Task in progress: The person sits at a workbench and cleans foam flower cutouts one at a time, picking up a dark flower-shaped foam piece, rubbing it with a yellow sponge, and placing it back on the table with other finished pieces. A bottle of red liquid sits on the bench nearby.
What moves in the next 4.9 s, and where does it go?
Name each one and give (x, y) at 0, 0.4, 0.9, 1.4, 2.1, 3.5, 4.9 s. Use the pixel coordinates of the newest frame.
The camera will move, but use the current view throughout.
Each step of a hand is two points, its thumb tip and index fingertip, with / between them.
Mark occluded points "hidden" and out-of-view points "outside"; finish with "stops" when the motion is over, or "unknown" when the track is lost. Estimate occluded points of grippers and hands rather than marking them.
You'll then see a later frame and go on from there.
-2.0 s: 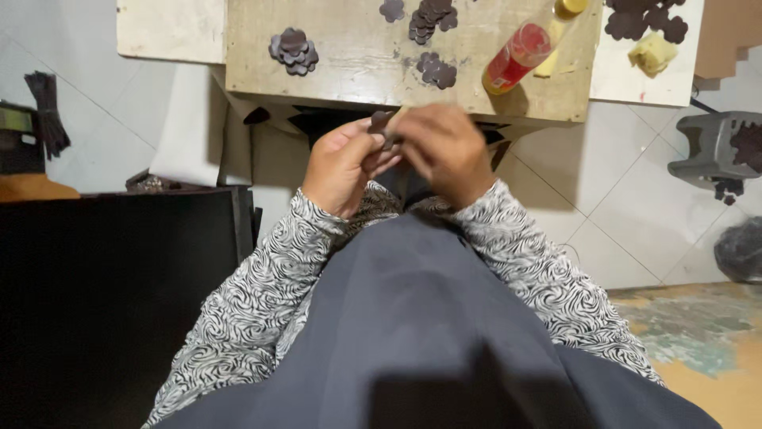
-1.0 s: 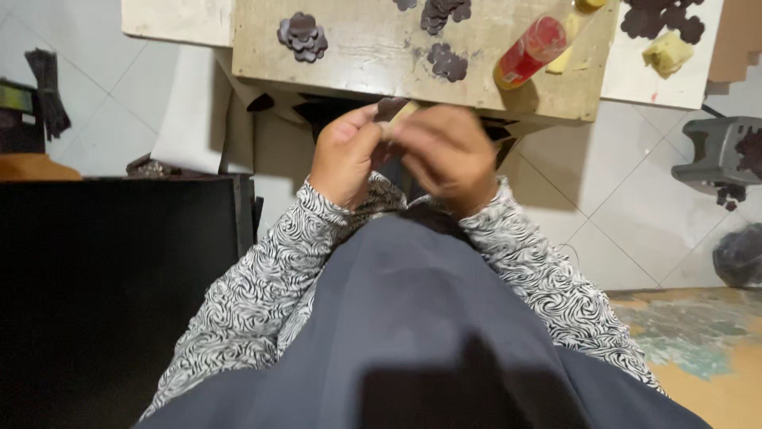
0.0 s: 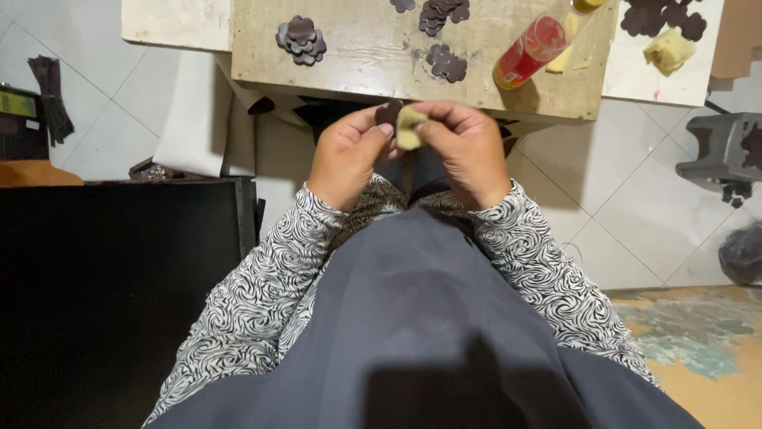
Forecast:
dark flower-shaped foam cutout: (389, 116) (386, 116) (383, 116) (391, 112) (390, 117) (380, 79) (405, 114)
small yellow sponge: (410, 126) (385, 121) (383, 124) (386, 126) (425, 109) (436, 140) (434, 133)
left hand: (387, 127)/(401, 111) (388, 136)/(404, 118) (386, 134)/(406, 121) (392, 124)/(413, 112) (372, 119)/(390, 105) (384, 78)/(370, 71) (394, 116)/(383, 67)
right hand: (424, 123)/(415, 105) (398, 134)/(393, 115) (402, 140)/(394, 122) (403, 141)/(396, 120) (442, 118)/(436, 99) (440, 138)/(438, 128) (438, 133)/(438, 117)

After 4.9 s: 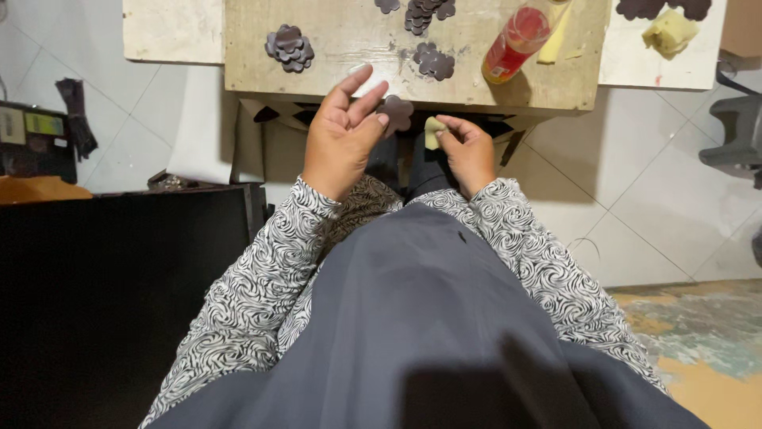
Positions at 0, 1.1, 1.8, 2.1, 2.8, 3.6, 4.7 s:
dark flower-shaped foam cutout: (395, 114) (392, 122) (392, 121) (403, 120) (395, 127) (398, 130) (401, 136)
small yellow sponge: (433, 131) (405, 112) (389, 134) (392, 137) (415, 135) (422, 115) (400, 124)
left hand: (383, 116)/(371, 69) (376, 120)/(364, 78) (377, 126)/(366, 89) (382, 122)/(375, 86) (393, 136)/(378, 81) (388, 143)/(403, 128) (393, 141)/(405, 109)
right hand: (437, 131)/(437, 115) (418, 131)/(404, 112) (408, 138)/(396, 125) (407, 154)/(397, 140) (424, 134)/(415, 121) (432, 124)/(424, 105) (418, 140)/(409, 118)

